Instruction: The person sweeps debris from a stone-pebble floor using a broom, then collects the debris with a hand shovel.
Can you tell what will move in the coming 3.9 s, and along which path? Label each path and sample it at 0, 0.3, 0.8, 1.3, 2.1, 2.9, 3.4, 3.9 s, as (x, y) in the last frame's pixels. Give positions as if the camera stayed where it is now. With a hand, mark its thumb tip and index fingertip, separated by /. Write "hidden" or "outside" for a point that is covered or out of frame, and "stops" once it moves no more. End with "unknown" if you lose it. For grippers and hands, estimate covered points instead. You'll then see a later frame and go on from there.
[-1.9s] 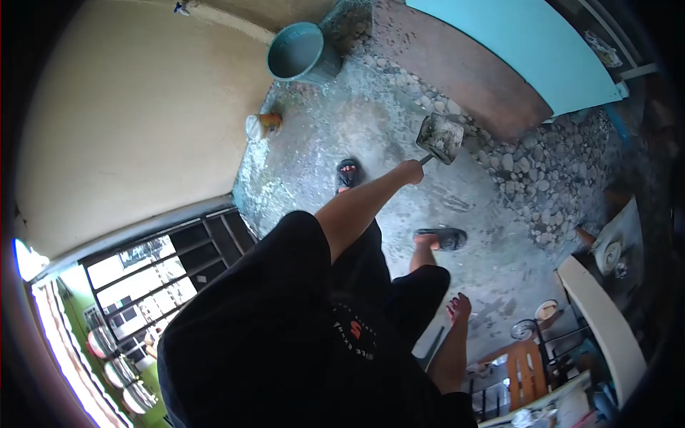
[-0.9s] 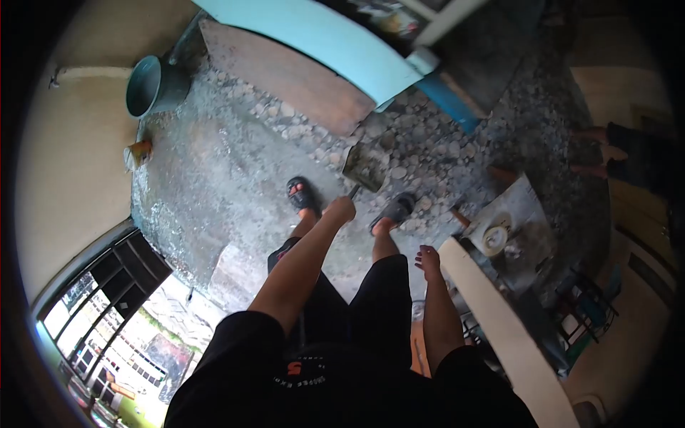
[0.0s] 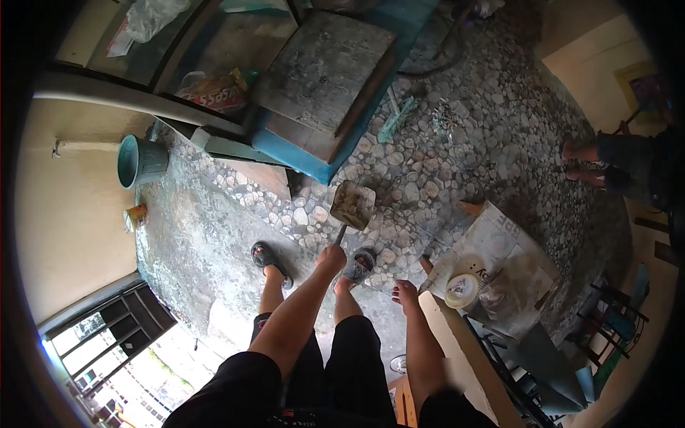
long-handled dustpan shovel: (352, 205) (354, 200) hidden hidden (381, 163) (403, 121) stops
teal broom with gray handle: (395, 109) (395, 109) hidden hidden (428, 125) (496, 104) (485, 108) (476, 116)
left hand: (338, 255)/(335, 250) (339, 254)/(337, 250) (354, 226)/(350, 226) (368, 202)/(360, 202) (375, 205)/(370, 205) (395, 160)/(386, 158) (407, 147)/(399, 144) (414, 147)/(407, 146)
right hand: (397, 283)/(396, 282) (401, 251)/(399, 254) (395, 72)/(386, 73) (388, 63)/(384, 64) (436, 90)/(435, 94) (506, 122)/(507, 122) (488, 124)/(492, 123) (488, 139)/(491, 140)

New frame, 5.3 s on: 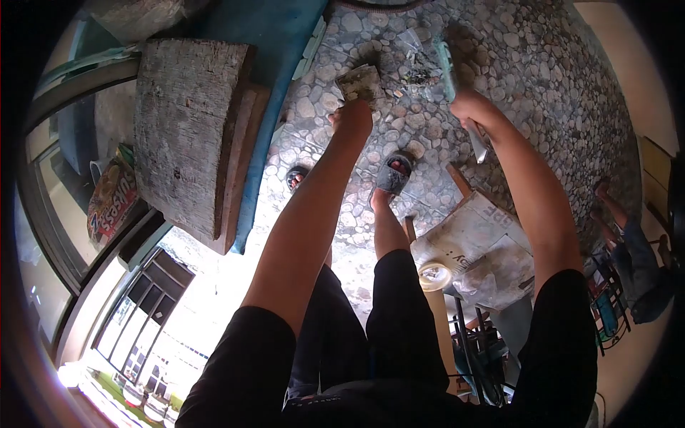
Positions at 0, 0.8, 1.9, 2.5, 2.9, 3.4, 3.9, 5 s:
teal broom with gray handle: (454, 88) (445, 84) (433, 104) (420, 88) (435, 103) (433, 112) (416, 115) (404, 102)
clear plastic cup: (409, 40) (409, 40) (399, 51) (386, 49) (377, 55) stops
left hand: (362, 115)/(358, 112) (362, 120)/(357, 116) (374, 103)/(369, 99) (365, 96)/(361, 91) (377, 100)/(373, 95) (368, 92)/(364, 89) (366, 93)/(359, 89) (363, 97)/(358, 88)
right hand: (457, 113)/(458, 119) (446, 123)/(453, 118) (431, 153)/(436, 152) (419, 137)/(422, 131) (425, 158)/(437, 144) (428, 172)/(438, 157) (409, 165)/(416, 154) (402, 152)/(409, 139)

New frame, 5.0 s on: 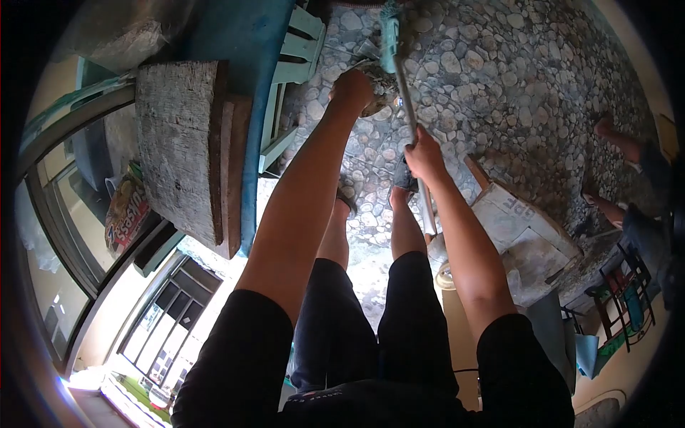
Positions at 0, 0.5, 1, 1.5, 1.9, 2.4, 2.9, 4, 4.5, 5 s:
long-handled dustpan shovel: (366, 86) (361, 81) (354, 82) (354, 82) (356, 88) (364, 93) (368, 93) (361, 94) (362, 99) (366, 101)
teal broom with gray handle: (405, 94) (397, 66) (354, 65) (348, 64) (353, 53) (375, 64) (427, 51) (444, 100) (423, 111) (413, 107)
clear plastic cup: (367, 50) (367, 50) (367, 50) (367, 50) (367, 50) (367, 50) (367, 50) (367, 50) (367, 50) (373, 68)
left hand: (363, 94)/(358, 85) (363, 94)/(359, 87) (370, 104)/(362, 97) (367, 106)/(356, 102) (368, 108)/(356, 105) (356, 113)/(349, 113) (346, 118)/(340, 120) (339, 104)/(331, 103) (361, 94)/(351, 90) (357, 95)/(351, 89)
right hand: (408, 147)/(415, 132) (405, 118)/(404, 106) (375, 101)/(376, 103) (372, 93)/(370, 95) (381, 93)/(381, 93) (396, 97)/(398, 103) (450, 95)/(447, 92) (460, 163)/(467, 139) (439, 172)/(442, 148) (426, 172)/(432, 149)

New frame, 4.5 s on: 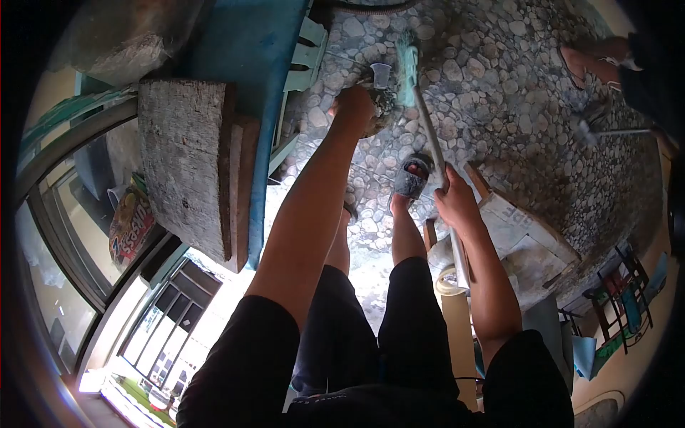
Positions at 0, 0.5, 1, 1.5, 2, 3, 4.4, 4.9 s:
long-handled dustpan shovel: (366, 111) (370, 112) (369, 113) (373, 114) (371, 109) (369, 117) (370, 135) (359, 133)
teal broom with gray handle: (427, 126) (417, 121) (415, 128) (407, 133) (416, 96) (425, 121) (440, 131) (444, 129)
clear plastic cup: (380, 75) (379, 82) (379, 77) (378, 82) (391, 78) hidden (367, 132) (358, 130)
left hand: (365, 106)/(355, 102) (361, 107)/(354, 100) (360, 106)/(354, 99) (355, 109)/(346, 102) (345, 106)/(337, 104) (356, 104)/(347, 97) (347, 220)/(341, 219) (350, 221)/(345, 226)
right hand: (441, 187)/(444, 164) (429, 187)/(435, 163) (420, 193)/(424, 176) (414, 192)/(424, 171) (431, 148)/(437, 124) (443, 200)/(450, 172) (457, 191)/(457, 179) (457, 190)/(459, 175)

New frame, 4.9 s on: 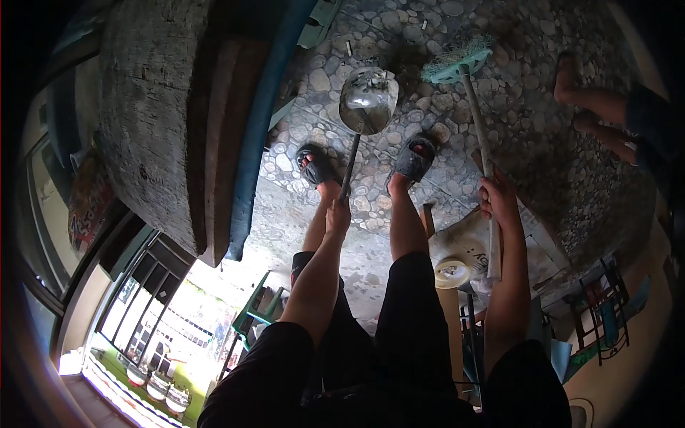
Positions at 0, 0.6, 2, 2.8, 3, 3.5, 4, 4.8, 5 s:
long-handled dustpan shovel: (368, 102) (368, 107) (350, 132) (360, 126) (364, 121) (376, 96) (379, 92) (370, 83) (368, 84)
teal broom with gray handle: (476, 111) (472, 108) (512, 60) (467, 98) (487, 84) (488, 92) (500, 87) (446, 94) (468, 84)
clear plastic cup: (367, 98) (364, 108) (346, 133) (356, 122) (360, 117) (376, 92) (380, 88) (367, 80) (364, 79)
left hand: (347, 199)/(340, 204) (346, 204)/(341, 210) (322, 228)/(317, 238) (330, 195)/(325, 200) (334, 179)/(329, 182) (355, 129)/(340, 122) (349, 115)/(346, 116) (359, 91)/(350, 92) (356, 92)/(347, 93)
right hand: (484, 181)/(485, 165) (481, 183)/(481, 171) (547, 104)/(542, 104) (477, 167)/(486, 142) (490, 142)/(501, 122) (485, 122)/(487, 127) (502, 146)/(515, 121) (446, 143)/(456, 137) (461, 145)/(479, 119)

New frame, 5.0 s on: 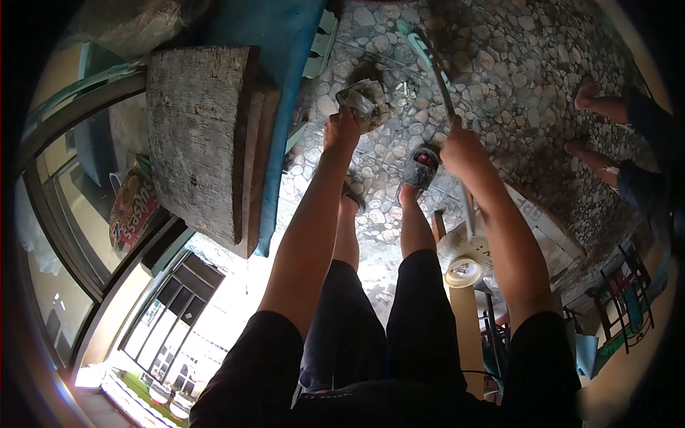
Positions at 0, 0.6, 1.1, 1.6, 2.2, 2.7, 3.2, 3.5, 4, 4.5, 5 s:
long-handled dustpan shovel: (363, 106) (360, 96) (366, 95) (364, 97) (361, 99) (361, 98) (361, 97) (360, 99) (359, 98) (362, 108) (351, 118)
teal broom with gray handle: (444, 94) (425, 104) (418, 115) (407, 122) (396, 116) (413, 125) (426, 133) (407, 143) (411, 129) (425, 110) (414, 100)
clear plastic cup: (360, 103) hidden hidden hidden hidden hidden hidden hidden hidden (360, 104) (345, 116)
left hand: (354, 114)/(347, 116) (372, 105)/(368, 101) (374, 98)/(370, 95) (371, 102)/(366, 97) (369, 105)/(363, 105) (370, 103)/(364, 101) (371, 102)/(366, 102) (369, 104)/(364, 102) (371, 104)/(365, 102) (353, 116)/(344, 117) (325, 135)/(321, 137)
right hand: (445, 147)/(459, 122) (430, 158)/(442, 135) (429, 167)/(438, 137) (412, 177)/(424, 151) (407, 173)/(418, 147) (410, 184)/(424, 160) (422, 208)/(436, 182) (407, 208)/(420, 186) (415, 194)/(428, 173) (429, 183)/(444, 155) (423, 165)/(433, 138)

